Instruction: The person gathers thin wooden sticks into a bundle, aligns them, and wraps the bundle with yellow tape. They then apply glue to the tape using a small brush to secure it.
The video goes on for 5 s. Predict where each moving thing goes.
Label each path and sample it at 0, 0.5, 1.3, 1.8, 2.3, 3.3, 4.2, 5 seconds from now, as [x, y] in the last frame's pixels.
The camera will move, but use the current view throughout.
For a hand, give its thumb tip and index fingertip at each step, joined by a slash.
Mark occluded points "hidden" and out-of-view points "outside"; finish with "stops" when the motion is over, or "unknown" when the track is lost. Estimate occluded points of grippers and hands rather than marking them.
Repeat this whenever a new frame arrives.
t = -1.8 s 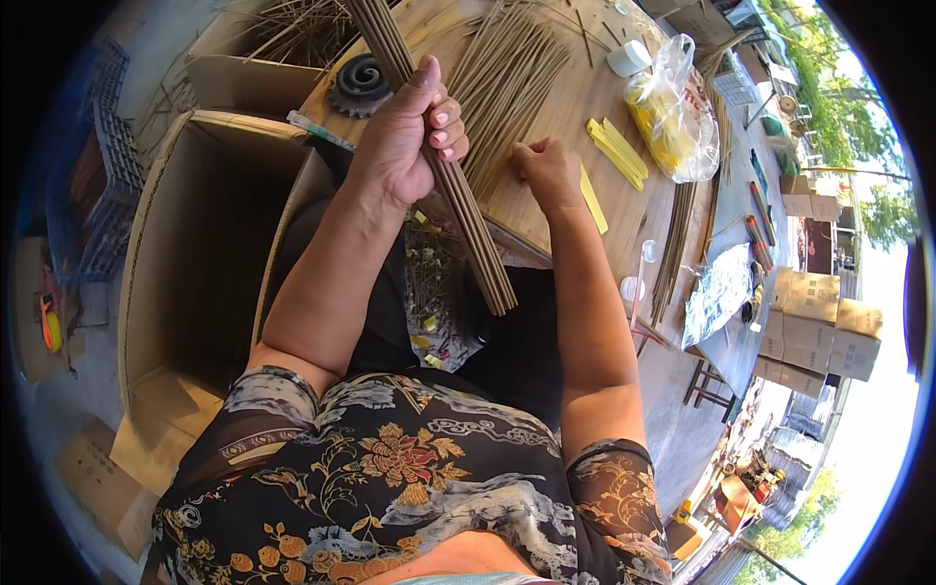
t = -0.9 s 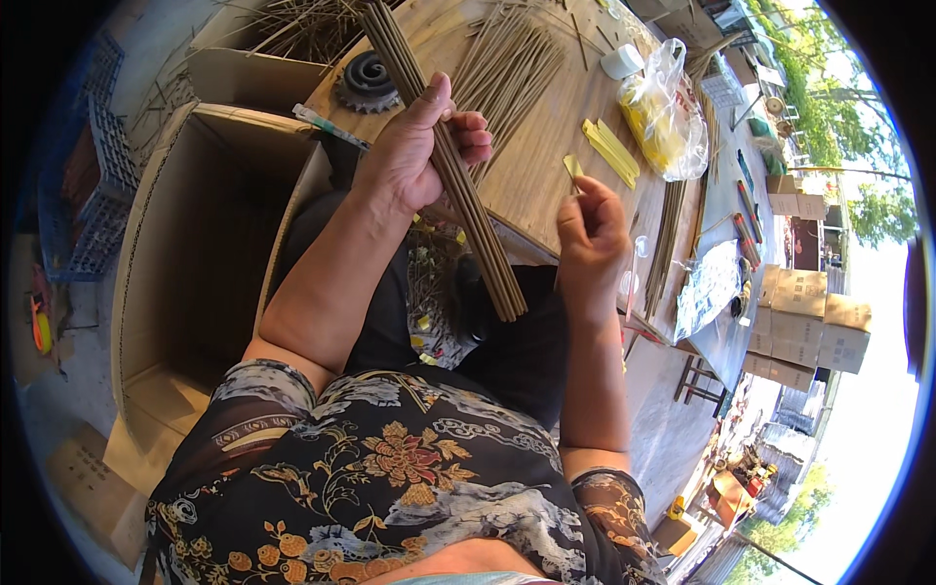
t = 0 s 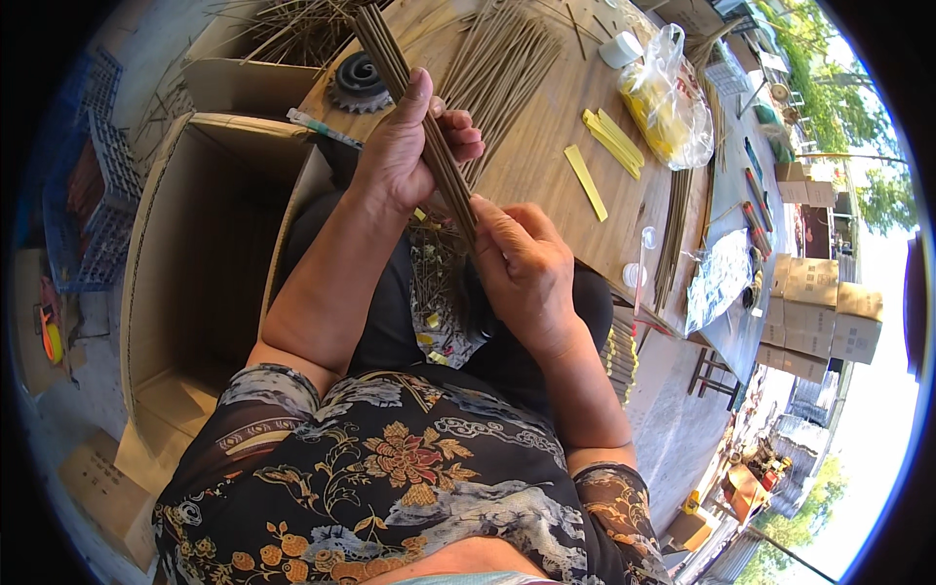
left hand: [416, 73]/[434, 112] [420, 71]/[430, 109] [442, 81]/[444, 110] [412, 65]/[410, 98] [422, 68]/[424, 101] [420, 71]/[429, 98] [431, 75]/[433, 106] [408, 64]/[412, 101]
right hand: [484, 238]/[480, 203] [480, 243]/[473, 208] [443, 249]/[452, 253] [513, 153]/[509, 168] [496, 128]/[505, 143] [472, 229]/[470, 200] [421, 248]/[446, 258] [489, 155]/[488, 173]

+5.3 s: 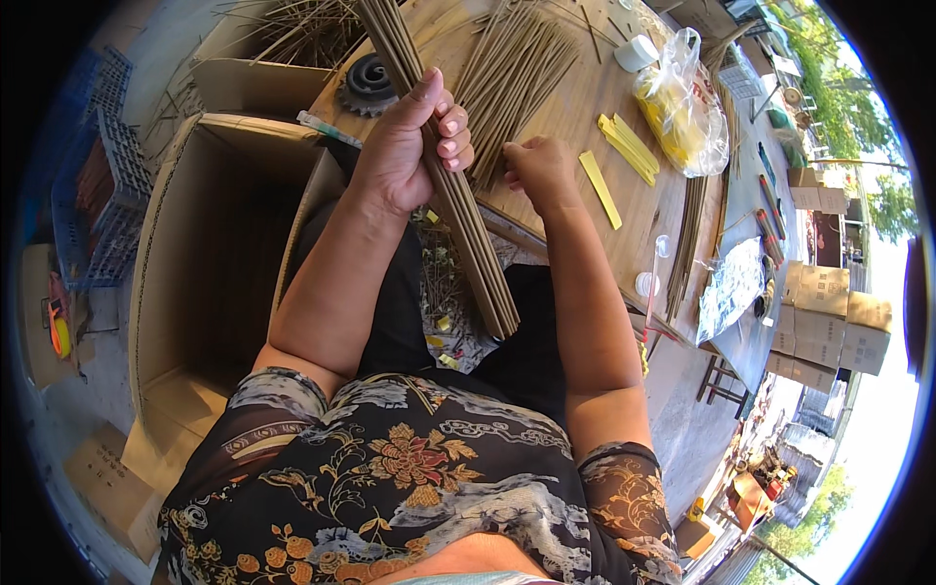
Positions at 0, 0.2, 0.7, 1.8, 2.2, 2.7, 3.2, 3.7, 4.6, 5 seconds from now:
bundle of thin wooden sticks: [446, 173] [446, 173] [451, 177] [475, 214] [481, 256] [519, 317] [528, 318] [482, 301] [433, 228] [427, 216]
left hand: [427, 69]/[432, 109] [426, 68]/[439, 107] [417, 67]/[430, 103] [510, 143]/[502, 159] [528, 155]/[514, 185] [597, 241]/[572, 286] [614, 278]/[602, 286] [499, 205]/[495, 262] [435, 166]/[435, 206] [431, 160]/[435, 198]
right hand: [507, 147]/[512, 162] [528, 148]/[527, 156] [509, 244]/[513, 219] [455, 284]/[472, 292] [462, 319]/[481, 315] [482, 372]/[493, 352] [485, 366]/[499, 358] [495, 361]/[520, 337] [522, 22]/[521, 34] [514, 126]/[529, 144]

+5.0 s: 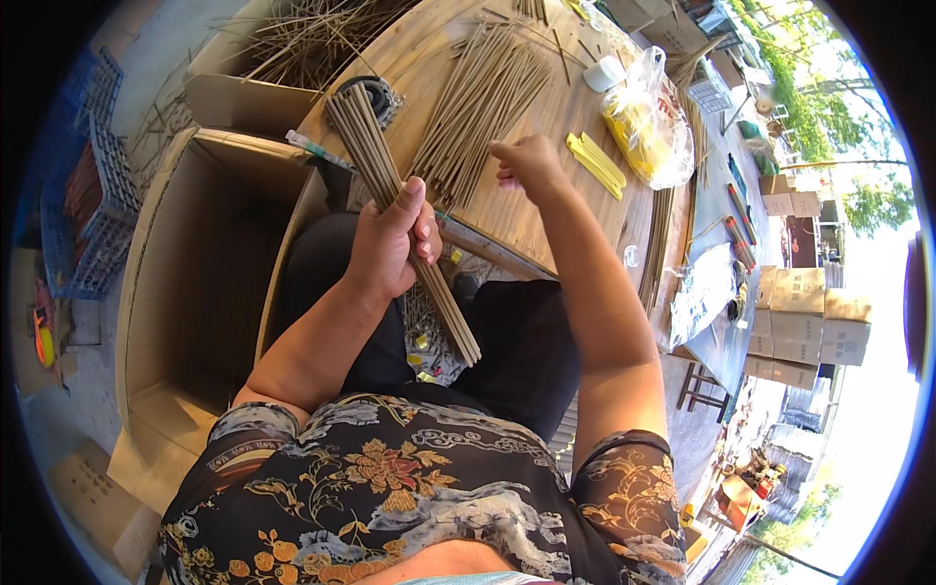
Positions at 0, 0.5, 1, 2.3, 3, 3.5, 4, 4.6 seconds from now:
bundle of thin wooden sticks: [408, 230] [407, 229] [412, 247] [438, 292] [448, 283] [447, 311] [456, 299] [464, 304]
left hand: [412, 177]/[415, 213] [409, 179]/[414, 210] [392, 165]/[405, 201] [417, 171]/[417, 214] [474, 208]/[471, 240] [421, 150]/[425, 202] [472, 203]/[468, 238] [480, 205]/[478, 236]
right hand: [488, 147]/[502, 164] [483, 150]/[487, 166] [513, 196]/[514, 187] [484, 369]/[485, 343] [440, 348]/[461, 337] [442, 361]/[464, 350] [454, 347]/[476, 338] [456, 353]/[479, 343]

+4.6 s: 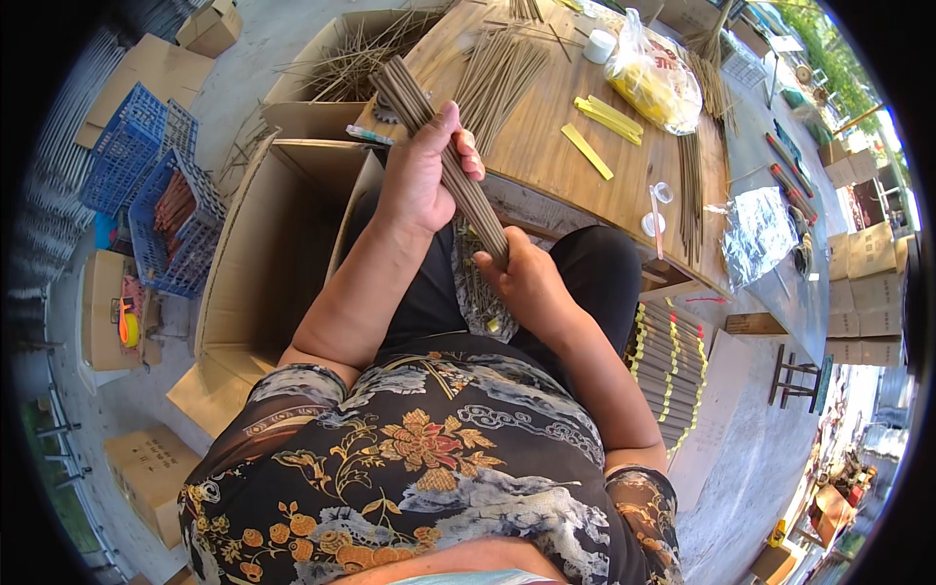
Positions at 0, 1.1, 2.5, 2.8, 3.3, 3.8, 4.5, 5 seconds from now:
left hand: [446, 104]/[456, 129] [374, 56]/[383, 83] [393, 61]/[389, 85] [381, 57]/[400, 74] [346, 78]/[421, 69] [387, 85]/[453, 81] [454, 115]/[454, 93] [383, 72]/[432, 58]
right hand: [481, 259]/[503, 254] [490, 259]/[512, 252] [482, 263]/[504, 260] [472, 276]/[492, 274] [493, 265]/[516, 261] [487, 273]/[498, 271] [489, 274]/[500, 272] [483, 281]/[496, 284]

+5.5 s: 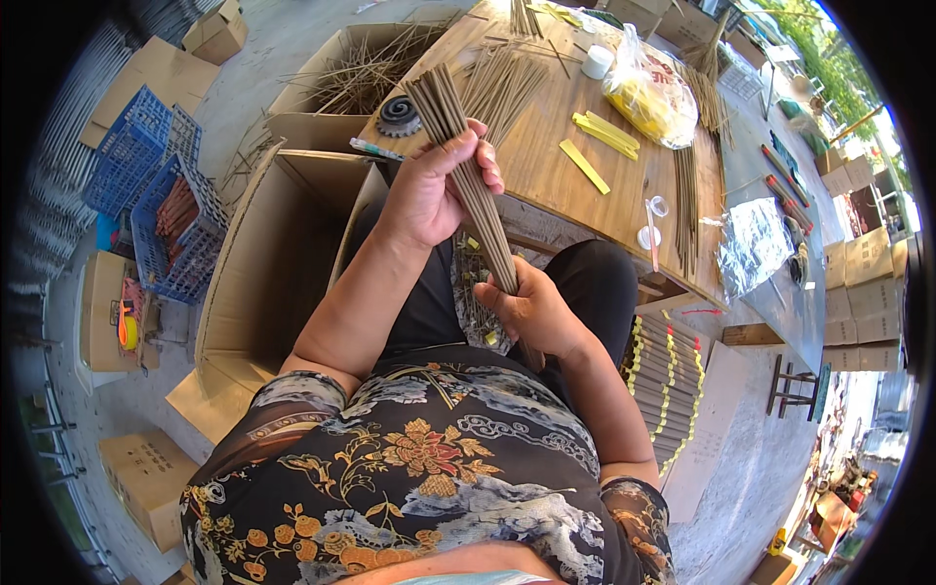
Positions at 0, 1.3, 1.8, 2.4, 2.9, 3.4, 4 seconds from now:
bundle of thin wooden sticks: [483, 214] [486, 216] [467, 222] [460, 226] stops
left hand: [470, 136]/[481, 131] [491, 133]/[486, 168] [429, 92]/[432, 122] [399, 78]/[406, 108] [403, 79]/[407, 111] [402, 76]/[410, 109] [405, 76]/[417, 106]
right hand: [480, 289]/[497, 293] [472, 265]/[490, 269] [464, 282]/[482, 286] [465, 293]/[483, 297] [466, 296]/[484, 302] [474, 310]/[483, 313] [472, 311]/[485, 311]

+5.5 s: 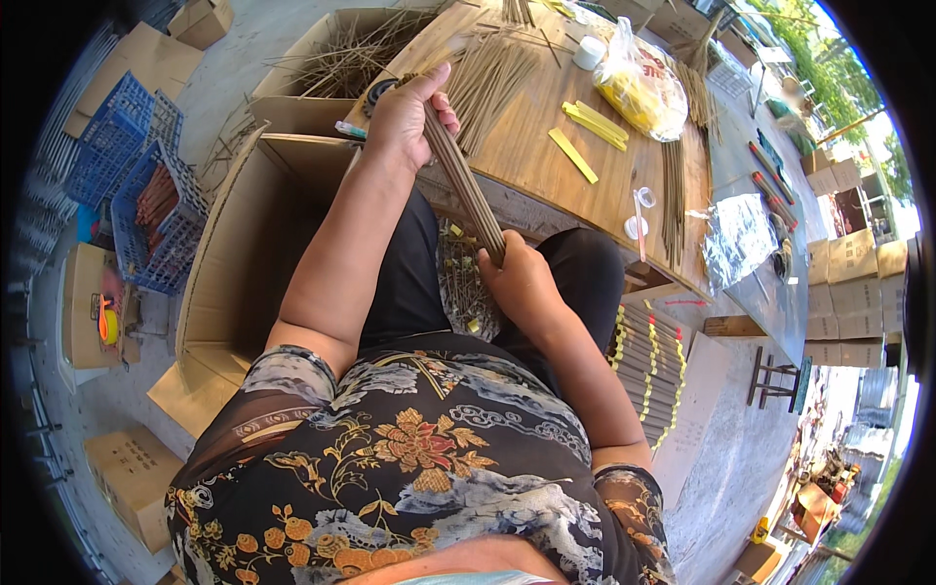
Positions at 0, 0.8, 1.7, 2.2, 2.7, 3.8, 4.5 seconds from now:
bundle of thin wooden sticks: [474, 205] [510, 204] [510, 204] [521, 196] [498, 191] [476, 196] [477, 203]
single thin wooden stick: hidden hidden [491, 182] outside hidden hidden hidden
left hand: [442, 61]/[433, 88] [428, 74]/[436, 74] [465, 74]/[458, 78] outside [421, 48]/[427, 55] [477, 97]/[468, 113] [470, 98]/[475, 124]
right hand: [480, 260]/[497, 260] [495, 279]/[512, 285] [500, 292]/[515, 293] [511, 278]/[524, 282] [488, 282]/[504, 281] [479, 256]/[500, 261] [470, 272]/[480, 277]

